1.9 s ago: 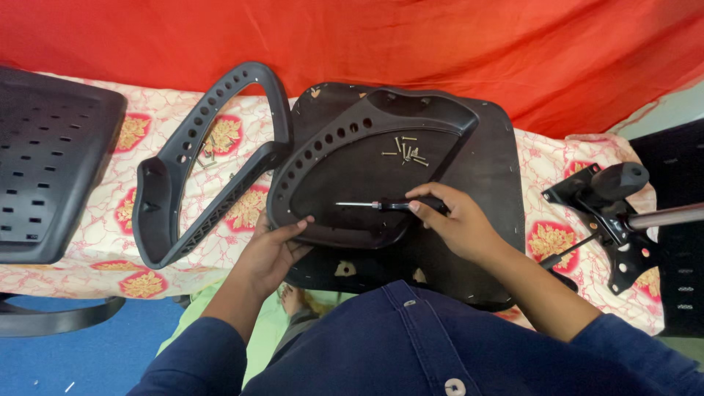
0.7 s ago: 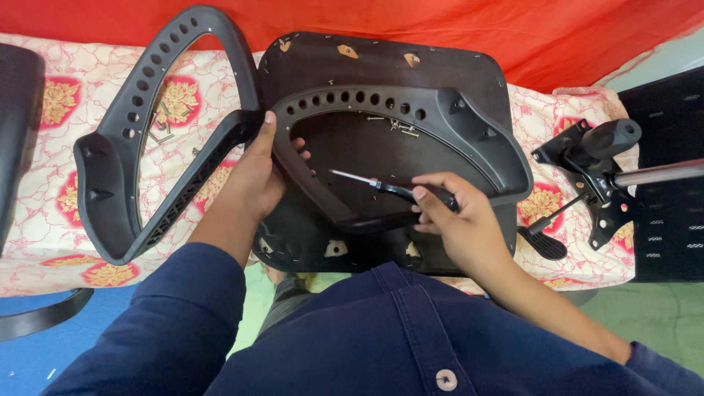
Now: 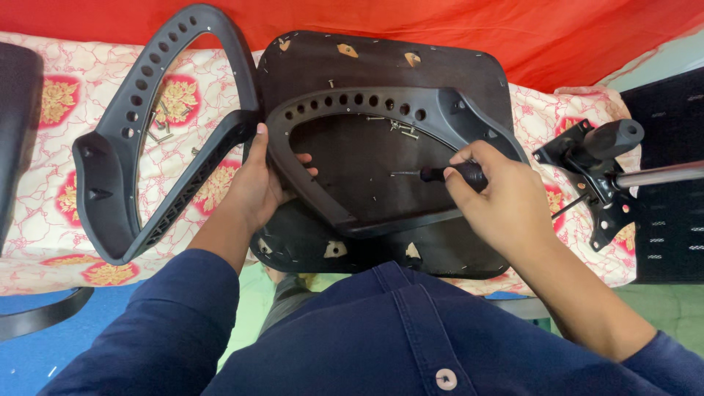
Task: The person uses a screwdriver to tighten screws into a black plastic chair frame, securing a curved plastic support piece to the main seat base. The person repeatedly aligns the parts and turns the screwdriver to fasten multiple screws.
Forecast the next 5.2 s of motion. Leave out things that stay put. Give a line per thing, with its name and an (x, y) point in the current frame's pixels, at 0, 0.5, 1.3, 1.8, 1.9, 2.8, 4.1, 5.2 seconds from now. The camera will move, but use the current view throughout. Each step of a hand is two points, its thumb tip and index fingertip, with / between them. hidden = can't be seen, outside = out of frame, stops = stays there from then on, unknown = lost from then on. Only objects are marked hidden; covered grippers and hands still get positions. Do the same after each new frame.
black plastic loop armrest: (394, 105) (381, 102) (382, 101) (384, 101) (384, 101) (386, 97) (384, 98) (376, 94)
black-handled screwdriver: (438, 175) (413, 154) (367, 181) (370, 183) (371, 185) (380, 187) (368, 174) (332, 160)
small metal screw: (393, 175) (343, 146) (305, 177) (306, 179) (307, 179) (310, 173) (307, 172) (301, 173)
left hand: (258, 128)/(297, 145) (263, 120)/(271, 144) (280, 160)/(269, 152) (282, 161)/(275, 155) (282, 162)/(275, 156) (294, 167)/(266, 141) (290, 169)/(270, 141) (291, 168)/(272, 139)
right hand: (448, 173)/(459, 164) (459, 152)/(449, 154) (393, 185)/(389, 176) (394, 188)/(390, 179) (395, 189)/(391, 179) (403, 191)/(399, 182) (388, 176)/(386, 166) (330, 156)/(341, 150)

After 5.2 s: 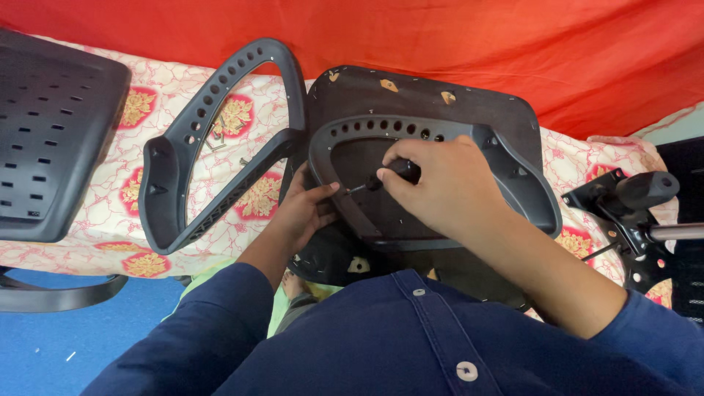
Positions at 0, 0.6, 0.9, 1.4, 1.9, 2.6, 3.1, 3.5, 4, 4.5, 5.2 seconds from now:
black plastic loop armrest: (418, 128) (422, 126) (426, 123) (427, 125) (428, 125) (428, 125) (427, 127) (429, 131) stops
black-handled screwdriver: (382, 179) (372, 178) (380, 176) (359, 163) (368, 172) (398, 173) (422, 177) (432, 183) (420, 196) (421, 200) (419, 190)
small metal screw: (345, 191) hidden hidden hidden hidden hidden (371, 190) (371, 176) (354, 190) (358, 196) (355, 190)
left hand: (335, 186)/(319, 159) (336, 183)/(330, 166) (336, 182)/(331, 166) (336, 181)/(331, 163) (337, 182)/(333, 164) (353, 198)/(331, 170) (356, 201)/(331, 169) (343, 187)/(339, 175) (345, 186)/(344, 176) (356, 189)/(342, 176) (351, 193)/(339, 178)
right hand: (381, 176)/(390, 172) (369, 184)/(378, 164) (369, 173)/(402, 169) (328, 165)/(317, 163) (357, 182)/(356, 183) (395, 176)/(399, 164) (440, 168)/(443, 166) (460, 185)/(459, 176) (450, 197)/(448, 189) (446, 207)/(444, 196) (445, 194)/(445, 181)

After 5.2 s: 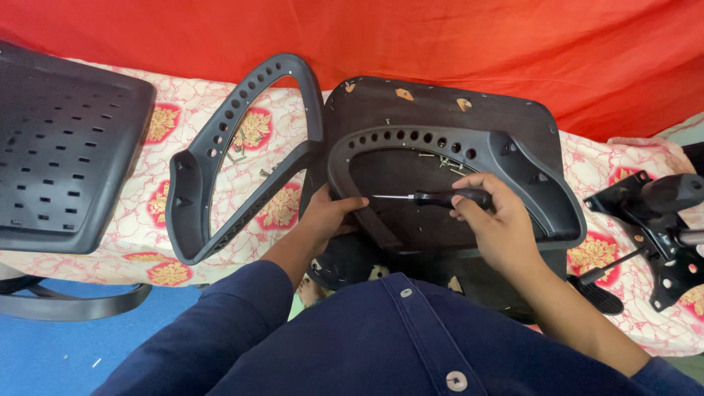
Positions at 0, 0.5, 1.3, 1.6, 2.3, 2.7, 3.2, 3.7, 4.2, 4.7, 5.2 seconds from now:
black-handled screwdriver: (430, 198) (458, 166) (380, 189) (379, 189) (377, 191) (373, 193) (369, 194) (371, 200) (373, 196) stops
left hand: (364, 201)/(353, 186) (361, 201)/(354, 186) (360, 201)/(353, 188) (360, 202)/(355, 188) (360, 201)/(356, 189) (359, 203)/(354, 190) (360, 203)/(355, 189) (357, 200)/(355, 191) (348, 192)/(354, 192) (352, 196)/(354, 188) (352, 198)/(355, 189)
right hand: (456, 202)/(456, 189) (437, 156)/(445, 151) (373, 210)/(369, 202) (369, 211)/(369, 201) stops

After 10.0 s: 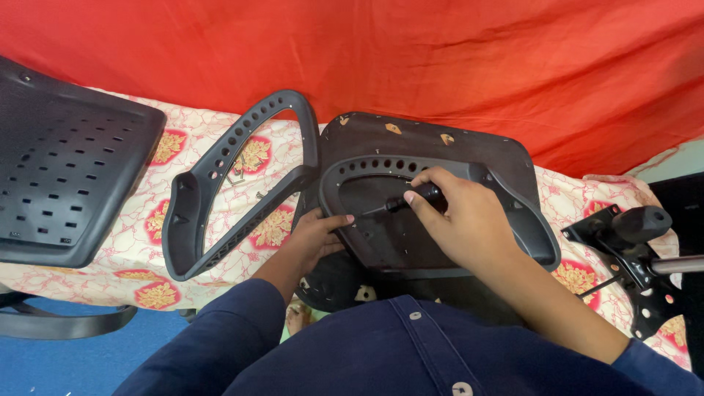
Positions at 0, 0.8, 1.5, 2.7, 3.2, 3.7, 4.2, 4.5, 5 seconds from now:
black plastic loop armrest: (425, 164) (429, 171) (431, 171) (433, 169) (430, 170) (435, 172) (448, 176) (454, 173) (439, 170)
black-handled screwdriver: (400, 204) (407, 212) (409, 214) (387, 206) (377, 209) (362, 212) (367, 212) (374, 209) (370, 216)
left hand: (349, 219)/(346, 213) (354, 224)/(350, 214) (357, 227)/(350, 216) (345, 212)/(357, 216) (340, 215)/(353, 220) (337, 220)/(348, 224) stops
right hand: (409, 198)/(418, 185) (416, 207)/(422, 196) (416, 201)/(431, 204) (359, 207)/(353, 201) (377, 195)/(369, 192) (357, 223)/(362, 194) (361, 217)/(375, 187) (364, 218)/(382, 195) (370, 229)/(381, 201)

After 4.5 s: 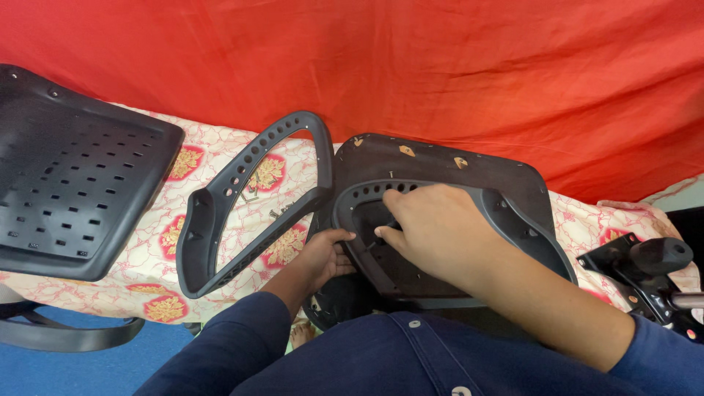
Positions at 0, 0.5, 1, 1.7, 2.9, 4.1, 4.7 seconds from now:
black plastic loop armrest: (466, 192) (452, 189) (457, 188) (475, 192) (454, 185) (477, 196) (463, 190)

